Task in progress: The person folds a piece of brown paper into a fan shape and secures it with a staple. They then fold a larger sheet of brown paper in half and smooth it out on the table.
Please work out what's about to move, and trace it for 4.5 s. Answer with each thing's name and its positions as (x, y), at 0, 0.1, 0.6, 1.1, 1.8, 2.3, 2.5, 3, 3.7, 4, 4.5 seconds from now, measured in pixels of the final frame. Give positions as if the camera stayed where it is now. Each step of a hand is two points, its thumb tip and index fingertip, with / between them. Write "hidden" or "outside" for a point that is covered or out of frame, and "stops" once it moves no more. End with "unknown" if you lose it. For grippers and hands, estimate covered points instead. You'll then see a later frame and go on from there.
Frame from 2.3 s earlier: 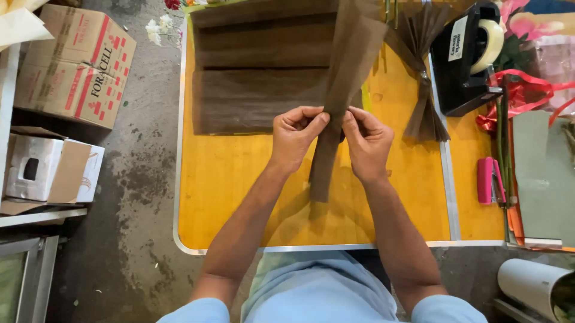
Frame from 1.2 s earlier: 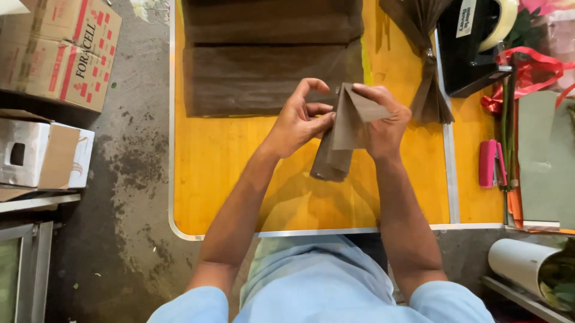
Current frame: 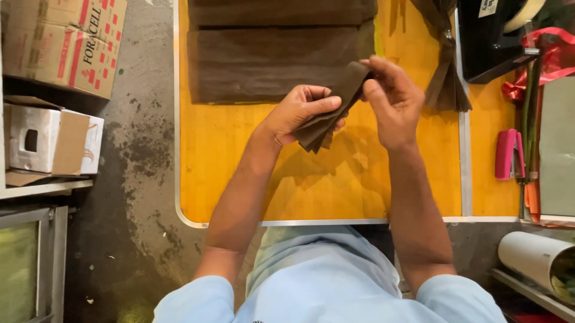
pleated brown paper fan: (334, 106) (337, 103) (349, 108) (358, 119) (356, 112) (355, 98) (356, 89) (360, 130) (374, 134) (376, 137) (372, 125)
left hand: (341, 101)/(336, 110) (339, 99)/(340, 106) (348, 105)/(354, 110) (359, 117)/(358, 121) (357, 114)/(354, 118) (357, 102)/(350, 110) (351, 99)/(349, 102) (364, 81)/(369, 67) (381, 95)/(387, 67) (379, 93)/(388, 72) (362, 59)/(375, 49)
right hand: (371, 81)/(371, 60) (378, 82)/(374, 50) (380, 80)/(370, 54) (390, 82)/(386, 83) (392, 79)/(380, 70) (383, 78)/(382, 55) (385, 76)/(386, 59) (372, 81)/(377, 70) (385, 82)/(390, 73) (387, 85)/(394, 80) (382, 64)/(386, 60)

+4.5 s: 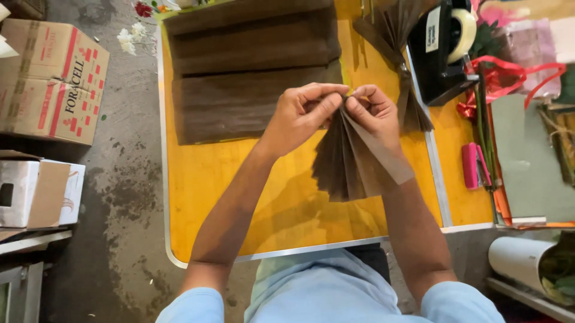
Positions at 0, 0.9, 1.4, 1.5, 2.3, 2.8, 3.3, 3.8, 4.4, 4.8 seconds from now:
pleated brown paper fan: (352, 153) (317, 113) (325, 124) (330, 124) (320, 117) (343, 117) (288, 71) (295, 67) (328, 38) (325, 39)
left hand: (336, 98)/(346, 89) (291, 72)/(296, 59) (294, 70)/(296, 51) (296, 65)/(302, 45) (291, 65)/(296, 47) (297, 81)/(301, 59) (292, 70)/(295, 59) (285, 70)/(292, 54) (297, 73)/(286, 30) (298, 59)/(289, 47)
right hand: (354, 99)/(357, 95) (317, 58)/(323, 44) (313, 60)/(312, 56) (310, 59)/(306, 58) (310, 55)/(307, 54) (306, 49)/(306, 59) (314, 63)/(308, 48) (307, 63)/(302, 46) (323, 60)/(338, 45) (322, 56)/(333, 52)

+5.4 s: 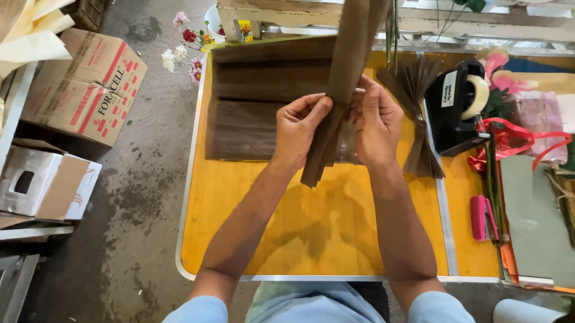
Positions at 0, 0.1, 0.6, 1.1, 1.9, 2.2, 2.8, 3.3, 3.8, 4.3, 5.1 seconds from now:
pleated brown paper fan: (340, 92) (336, 90) (344, 87) (329, 85) (335, 87) (336, 88) (334, 86) (338, 89) (344, 87) stops
left hand: (331, 101)/(329, 96) (327, 98)/(326, 94) (333, 102)/(332, 97) (318, 96)/(317, 92) (323, 99)/(320, 95) (325, 101)/(322, 100) (318, 96)/(318, 96) (326, 102)/(324, 101) (324, 101)/(322, 97) (328, 102)/(328, 99) (328, 104)/(326, 102)
right hand: (374, 87)/(356, 77) (345, 100)/(352, 81) (346, 94)/(353, 95) (337, 103)/(345, 91) (344, 99)/(348, 101) (344, 94)/(345, 96) (349, 95)/(340, 99) (335, 99)/(344, 101) (336, 98)/(343, 104) (332, 104)/(344, 108) (341, 103)/(352, 104)

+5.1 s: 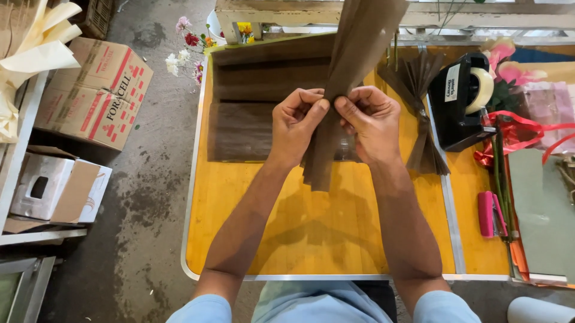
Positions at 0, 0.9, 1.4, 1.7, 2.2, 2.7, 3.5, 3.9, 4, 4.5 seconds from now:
left hand: (324, 102)/(323, 100) (326, 100)/(323, 97) (324, 109)/(320, 111) (322, 105)/(318, 106) (322, 104)/(319, 103) (324, 105)/(320, 104) (330, 109)/(326, 106) (323, 103)/(320, 99) (319, 100)/(316, 97) (332, 107)/(329, 104)
right hand: (338, 100)/(350, 101) (334, 99)/(341, 96) (335, 104)/(345, 85) (339, 102)/(342, 105) (334, 98)/(338, 97) (328, 103)/(337, 107) (330, 104)/(342, 106) (326, 104)/(334, 105) (320, 106)/(330, 108) (332, 103)/(341, 100)

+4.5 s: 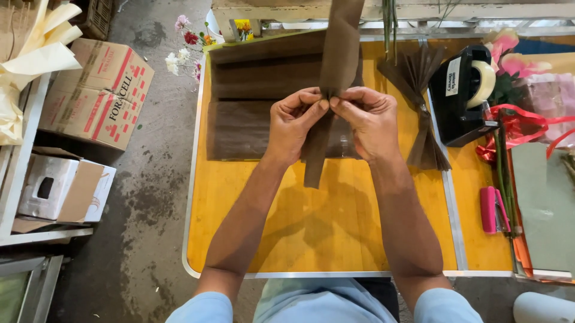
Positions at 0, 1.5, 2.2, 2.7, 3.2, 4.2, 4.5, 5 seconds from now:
pleated brown paper fan: (333, 83) (347, 78) (353, 76) (318, 79) (336, 83) (305, 71) (339, 76) (357, 80)
left hand: (330, 103)/(326, 100) (317, 102)/(318, 102) (326, 101)/(326, 96) (315, 99)/(312, 97) (340, 113)/(336, 112) (314, 95)/(310, 102) (325, 103)/(322, 99) (326, 108)/(324, 105)
right hand: (329, 99)/(339, 96) (318, 99)/(326, 110) (327, 100)/(332, 99) (325, 98)/(323, 93) (338, 105)/(343, 103) (317, 105)/(322, 100) (324, 102)/(326, 100) (331, 97)/(330, 98)

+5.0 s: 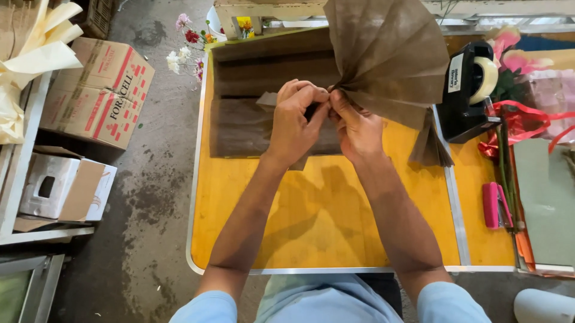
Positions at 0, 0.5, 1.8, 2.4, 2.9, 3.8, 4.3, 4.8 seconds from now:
pleated brown paper fan: (361, 75) (387, 93) (485, 138) (457, 125) (391, 62) (377, 56) (372, 52) (430, 83)
piece of clear tape: hidden hidden hidden hidden (487, 105) (493, 113) (489, 119) (436, 142)
left hand: (330, 103)/(329, 100) (342, 111)/(344, 109) (435, 139)/(436, 140) (416, 123)/(419, 120) (382, 89)/(372, 94) (374, 86)/(367, 86) (372, 86)/(367, 86) (411, 104)/(407, 105)
right hand: (334, 92)/(334, 93) (350, 106)/(349, 94) (431, 134)/(437, 129) (414, 132)/(416, 141) (498, 101)/(485, 113) (496, 121)/(496, 137) (487, 126)/(485, 138) (434, 141)/(444, 159)

